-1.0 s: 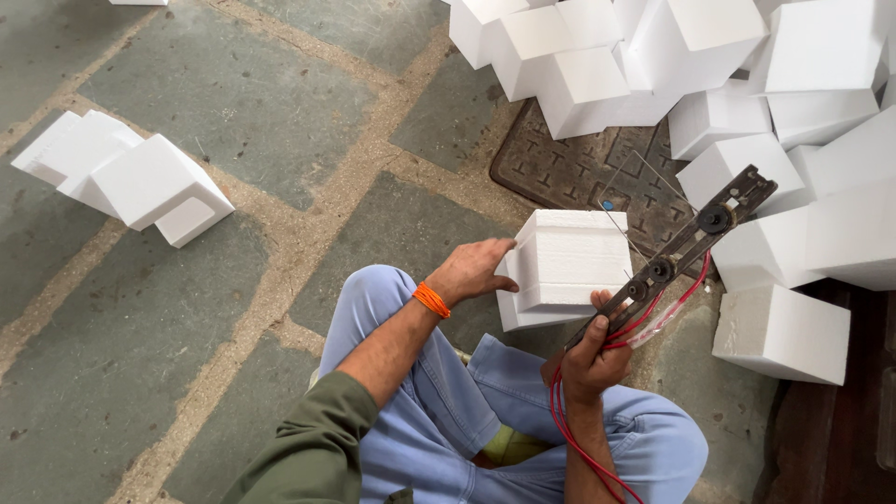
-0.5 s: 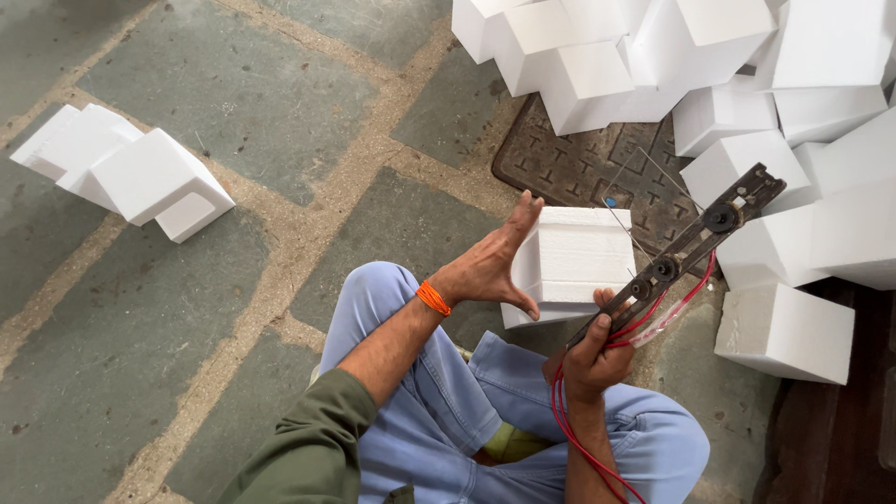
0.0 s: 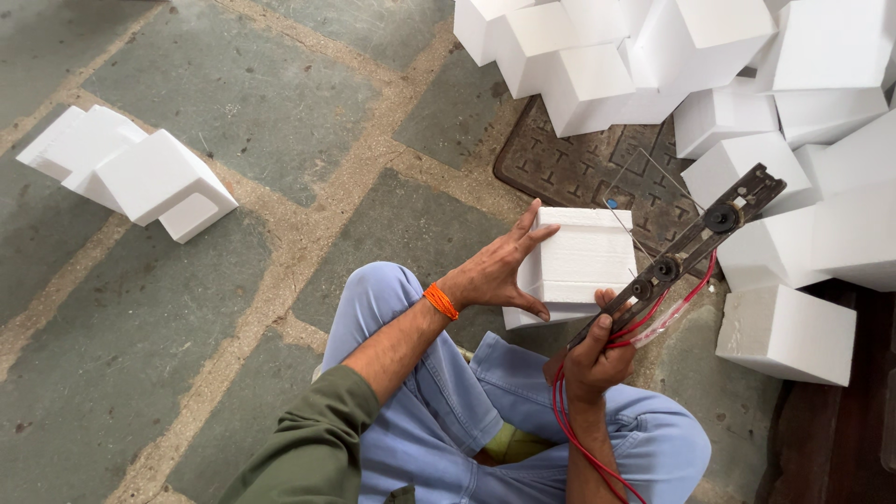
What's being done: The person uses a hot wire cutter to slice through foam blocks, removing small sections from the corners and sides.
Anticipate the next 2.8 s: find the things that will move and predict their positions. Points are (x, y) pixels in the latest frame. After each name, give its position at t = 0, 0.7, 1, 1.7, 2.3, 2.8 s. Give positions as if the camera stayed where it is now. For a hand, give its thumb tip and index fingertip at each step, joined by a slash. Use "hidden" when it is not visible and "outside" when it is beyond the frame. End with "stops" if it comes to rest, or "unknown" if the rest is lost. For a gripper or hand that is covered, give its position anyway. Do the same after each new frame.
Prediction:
white foam block: (581, 259) (581, 258) (579, 245) (317, 212) (331, 224) (349, 235)
hot wire cutter with red wires: (682, 255) (681, 259) (694, 267) (679, 298) (666, 306) (672, 307)
left hand: (542, 324)/(556, 224) (548, 317)/(546, 210) (549, 306)/(538, 202) (339, 246)/(272, 203) (351, 275)/(291, 225) (361, 294)/(324, 240)
right hand: (608, 318)/(619, 297) (607, 317)/(616, 297) (611, 321)/(626, 300) (622, 329)/(647, 314) stops

